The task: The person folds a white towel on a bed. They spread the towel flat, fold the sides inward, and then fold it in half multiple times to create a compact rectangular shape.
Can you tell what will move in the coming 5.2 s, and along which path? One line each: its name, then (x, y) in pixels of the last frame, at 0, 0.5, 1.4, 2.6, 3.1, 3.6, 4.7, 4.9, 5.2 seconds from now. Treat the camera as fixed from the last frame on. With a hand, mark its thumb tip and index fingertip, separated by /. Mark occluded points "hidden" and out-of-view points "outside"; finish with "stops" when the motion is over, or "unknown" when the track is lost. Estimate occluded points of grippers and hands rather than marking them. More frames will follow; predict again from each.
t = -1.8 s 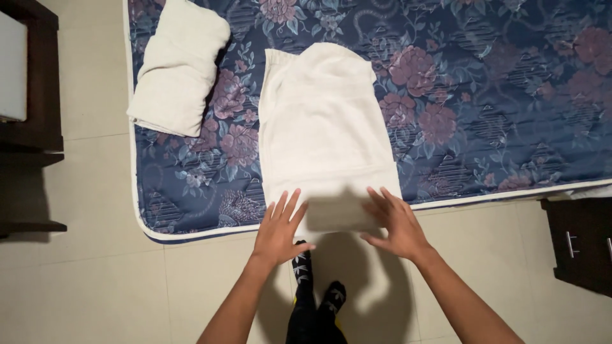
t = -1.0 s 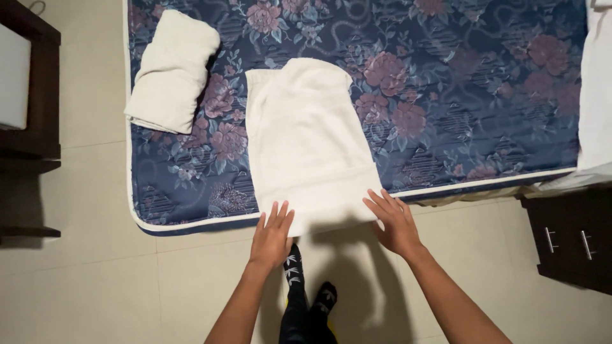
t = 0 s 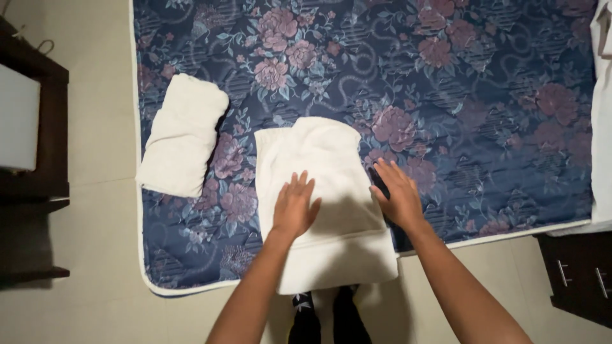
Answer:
white towel: (320, 205) (315, 195) (304, 193) (309, 191) (310, 192) (312, 190) (313, 189) (313, 186) (316, 184)
left hand: (318, 200)/(311, 179) (363, 145)/(347, 127) (276, 139)/(270, 126) (296, 141)/(279, 127) (310, 158)/(304, 153) (308, 158)/(307, 149) (306, 153)/(311, 129) (287, 137)/(288, 125) (257, 121)/(251, 112)
right hand: (373, 189)/(376, 165) (365, 145)/(363, 118) (352, 104)/(342, 86) (322, 152)/(321, 132) (327, 163)/(331, 135) (333, 161)/(322, 133) (328, 161)/(323, 136) (325, 154)/(333, 130) (326, 153)/(329, 130)

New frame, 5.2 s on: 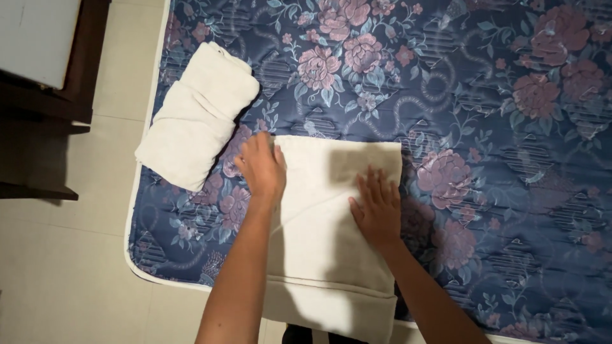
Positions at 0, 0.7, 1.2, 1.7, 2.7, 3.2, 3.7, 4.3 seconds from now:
white towel: (332, 236) (327, 235) (328, 235) (336, 243) (336, 243) (336, 243) (353, 250) (359, 260)
left hand: (279, 151)/(273, 141) (280, 167)/(274, 163) (298, 178)/(289, 161) (321, 200)/(308, 169) (308, 261)/(310, 235) (292, 328)/(293, 301) (277, 321)/(305, 297) (281, 330)/(299, 306)
right hand: (351, 200)/(360, 175) (351, 200)/(358, 176) (353, 200)/(360, 176) (362, 200)/(366, 175) (399, 287)/(398, 261) (392, 343)/(389, 309) (437, 338)/(412, 300) (460, 343)/(424, 313)

